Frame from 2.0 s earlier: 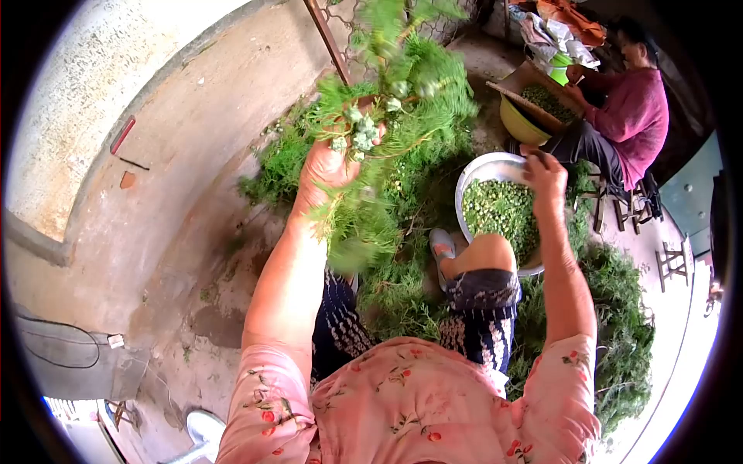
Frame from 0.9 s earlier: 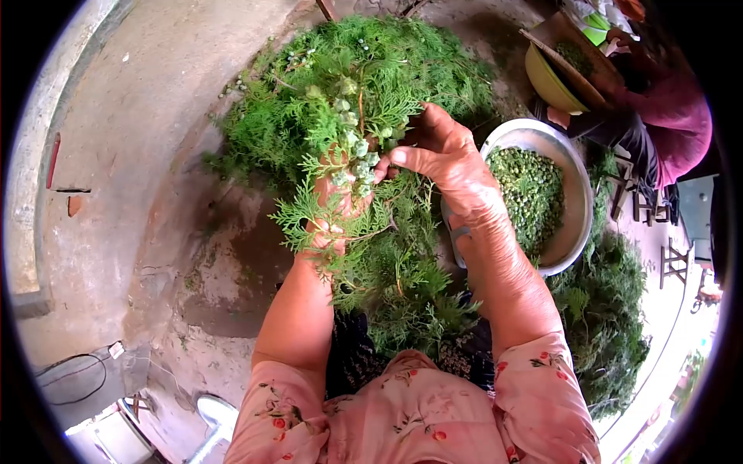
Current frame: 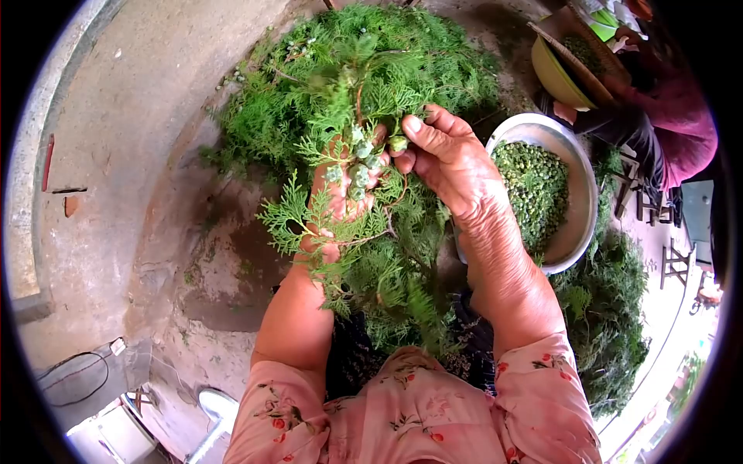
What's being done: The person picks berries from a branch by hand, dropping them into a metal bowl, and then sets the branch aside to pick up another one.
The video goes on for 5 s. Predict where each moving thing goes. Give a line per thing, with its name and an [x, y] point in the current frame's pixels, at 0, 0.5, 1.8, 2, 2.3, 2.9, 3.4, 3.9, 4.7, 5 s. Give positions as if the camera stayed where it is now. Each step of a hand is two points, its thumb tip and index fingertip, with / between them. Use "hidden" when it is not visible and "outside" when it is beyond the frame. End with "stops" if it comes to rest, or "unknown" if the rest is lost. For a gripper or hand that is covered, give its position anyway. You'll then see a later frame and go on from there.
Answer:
green cypress branch with berries: [358, 186] [355, 188] [365, 181] [366, 186] [381, 184] [391, 191] [381, 187] [406, 187] [380, 185] [404, 184]
handful of green cypress berries: [401, 145] hidden [428, 156] [470, 137] [490, 130] [466, 149] hidden hidden [463, 135] [461, 125]
left hand: [349, 135]/[377, 135] [338, 140]/[364, 138] [363, 148]/[384, 139] [344, 153]/[379, 129] [383, 157]/[397, 137] [423, 143]/[434, 133] [410, 138]/[415, 129] [416, 152]/[420, 146] [405, 142]/[407, 130] [423, 156]/[423, 148]
right hand: [410, 117]/[404, 114] [394, 130]/[392, 115] [432, 116]/[425, 128] [487, 114]/[467, 118] [503, 100]/[490, 112] [457, 109]/[461, 121] [466, 104]/[468, 110] [410, 139]/[434, 106] [474, 97]/[459, 100] [426, 118]/[434, 102]

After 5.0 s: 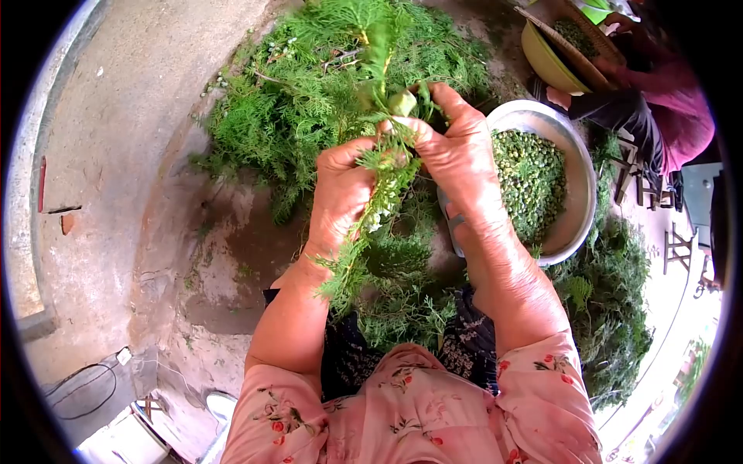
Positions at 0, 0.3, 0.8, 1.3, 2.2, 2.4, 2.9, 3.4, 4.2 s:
green cypress branch with berries: [378, 186] [363, 191] [369, 202] [369, 203] [357, 220] [366, 205] [405, 193] [389, 187] [390, 183]
handful of green cypress berries: [434, 119] [437, 142] [551, 132] hidden hidden hidden hidden hidden hidden
left hand: [397, 155]/[397, 147] [389, 156]/[389, 141] [356, 150]/[374, 147] [350, 180]/[371, 130] [369, 142]/[386, 137] [379, 139]/[390, 146] [422, 167]/[405, 173] [410, 164]/[388, 176] [416, 160]/[400, 165]
right hand: [393, 116]/[405, 97] [461, 88]/[440, 106] [583, 125]/[561, 115] [580, 143]/[579, 138] [384, 159]/[378, 126] [447, 103]/[440, 80] [437, 110]/[441, 104] [527, 81]/[523, 86] [438, 104]/[448, 106]

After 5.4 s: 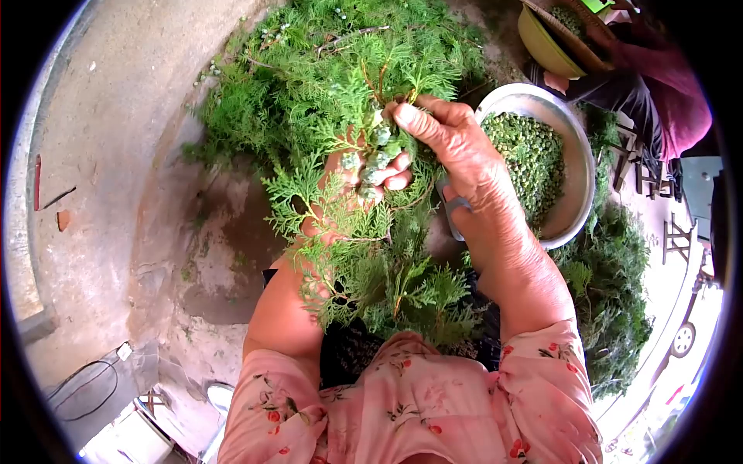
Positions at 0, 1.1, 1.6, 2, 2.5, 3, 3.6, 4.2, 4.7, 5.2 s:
green cypress branch with berries: [366, 197] [350, 182] [346, 191] [332, 200] [338, 195] [339, 201] [332, 204] [344, 203] [334, 203] [342, 203]
handful of green cypress berries: hidden hidden hidden [415, 80] [430, 83] [410, 94] [418, 96] [429, 105] [426, 95] [428, 97]
left hand: [366, 139]/[400, 123] [365, 127]/[375, 105] [360, 126]/[373, 107] [366, 136]/[376, 113] [377, 114]/[383, 119] [384, 116]/[387, 130] [373, 111]/[386, 133] [397, 118]/[401, 125] [396, 105]/[404, 109] [390, 109]/[395, 115]
right hand: [399, 110]/[397, 108] [473, 64]/[468, 72] [379, 126]/[378, 86] [407, 87]/[401, 83] [411, 87]/[404, 77] [394, 105]/[391, 93] [441, 65]/[420, 69] [415, 80]/[411, 85] [416, 89]/[407, 77] [410, 94]/[413, 94]

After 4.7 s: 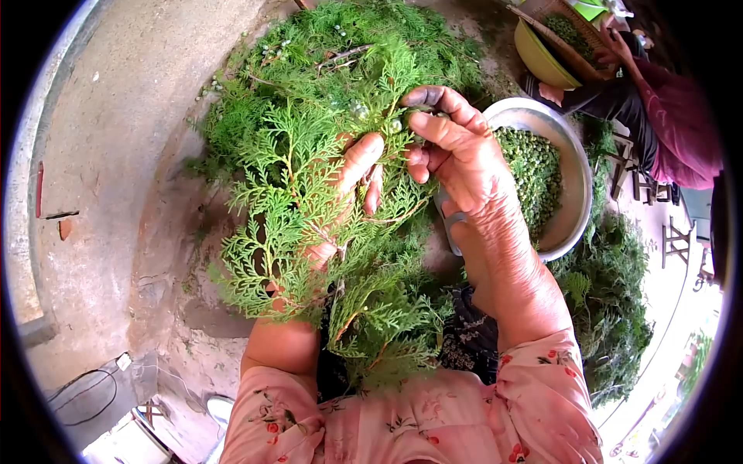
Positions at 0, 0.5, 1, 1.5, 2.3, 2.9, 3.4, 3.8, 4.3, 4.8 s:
green cypress branch with berries: [339, 226] [346, 226] [348, 230] [345, 230] [350, 231] [340, 221] [332, 218] [337, 215] [318, 214] [313, 201]
handful of green cypress berries: [427, 121] [429, 122] [442, 121] [454, 120] [485, 114] hidden hidden hidden hidden hidden
left hand: [399, 131]/[407, 134] [393, 135]/[397, 139] [394, 138]/[398, 139] [397, 142]/[394, 144] [387, 146]/[384, 143] [326, 106]/[345, 128] [320, 112]/[339, 116] [310, 111]/[325, 111] [302, 108]/[313, 108] [304, 110]/[307, 107]
right hand: [418, 116]/[409, 103] [412, 119]/[415, 119] [408, 118]/[407, 119] [448, 97]/[446, 91] [488, 95]/[482, 99] [561, 141]/[567, 137] [576, 158]/[588, 159] [585, 163]/[595, 152] [382, 235]/[376, 222] [347, 237]/[355, 220]

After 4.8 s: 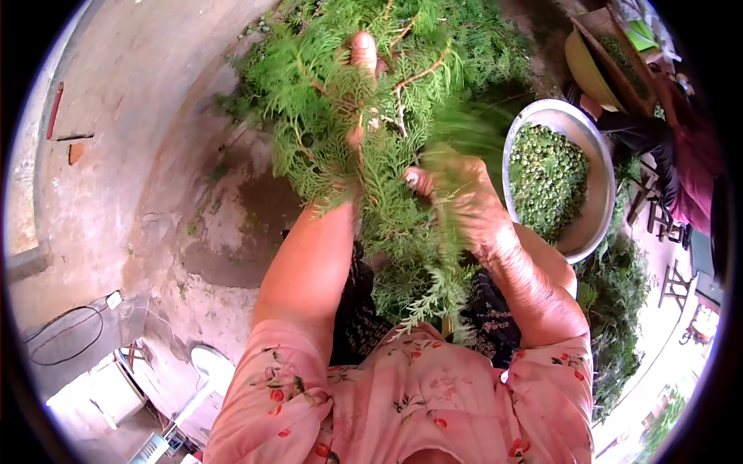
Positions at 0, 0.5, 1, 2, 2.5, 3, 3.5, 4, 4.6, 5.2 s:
green cypress branch with berries: [383, 133] [462, 100] [430, 75] [405, 81] [472, 127] [603, 370] stops
left hand: [388, 44]/[377, 50] [426, 118]/[421, 76] [474, 100]/[456, 92] [391, 74]/[381, 75] [347, 85]/[353, 87] [350, 82]/[358, 84] [408, 82]/[413, 87] [475, 110]/[478, 116] [514, 152]/[515, 160] [487, 136]/[492, 146]
right hand: [405, 182]/[410, 170] [500, 104]/[506, 104] [463, 133]/[465, 115] [454, 169]/[467, 185] [566, 280]/[551, 295] [632, 388]/[629, 391] [537, 330]/[577, 316] [541, 337]/[565, 332] [551, 369]/[578, 361] [560, 374]/[583, 365]

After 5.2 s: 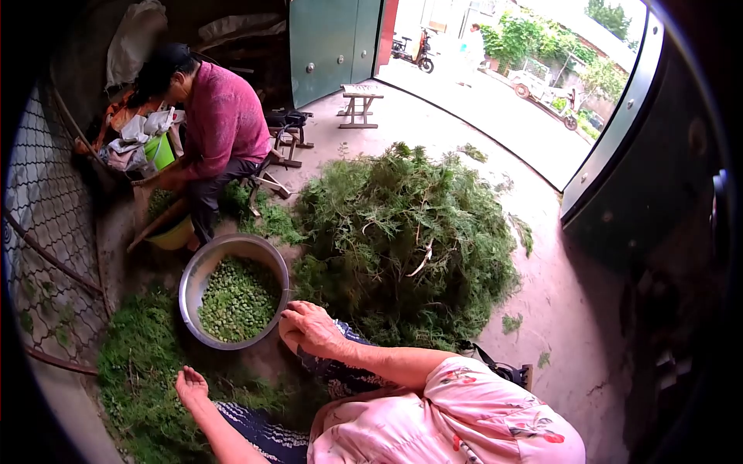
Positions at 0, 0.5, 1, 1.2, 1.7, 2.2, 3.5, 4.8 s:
left hand: [176, 369]/[181, 367] [179, 363]/[185, 361] [179, 362]/[185, 359] [178, 362]/[184, 360] [168, 382]/[172, 380] [160, 410]/[164, 406] outside [151, 431]/[151, 426]
right hand: [293, 334]/[285, 312] [302, 327]/[295, 306] [301, 325]/[297, 303] [295, 327]/[294, 304] [286, 338]/[279, 317] [276, 347]/[269, 327] [216, 391]/[205, 377] [236, 382]/[239, 371]

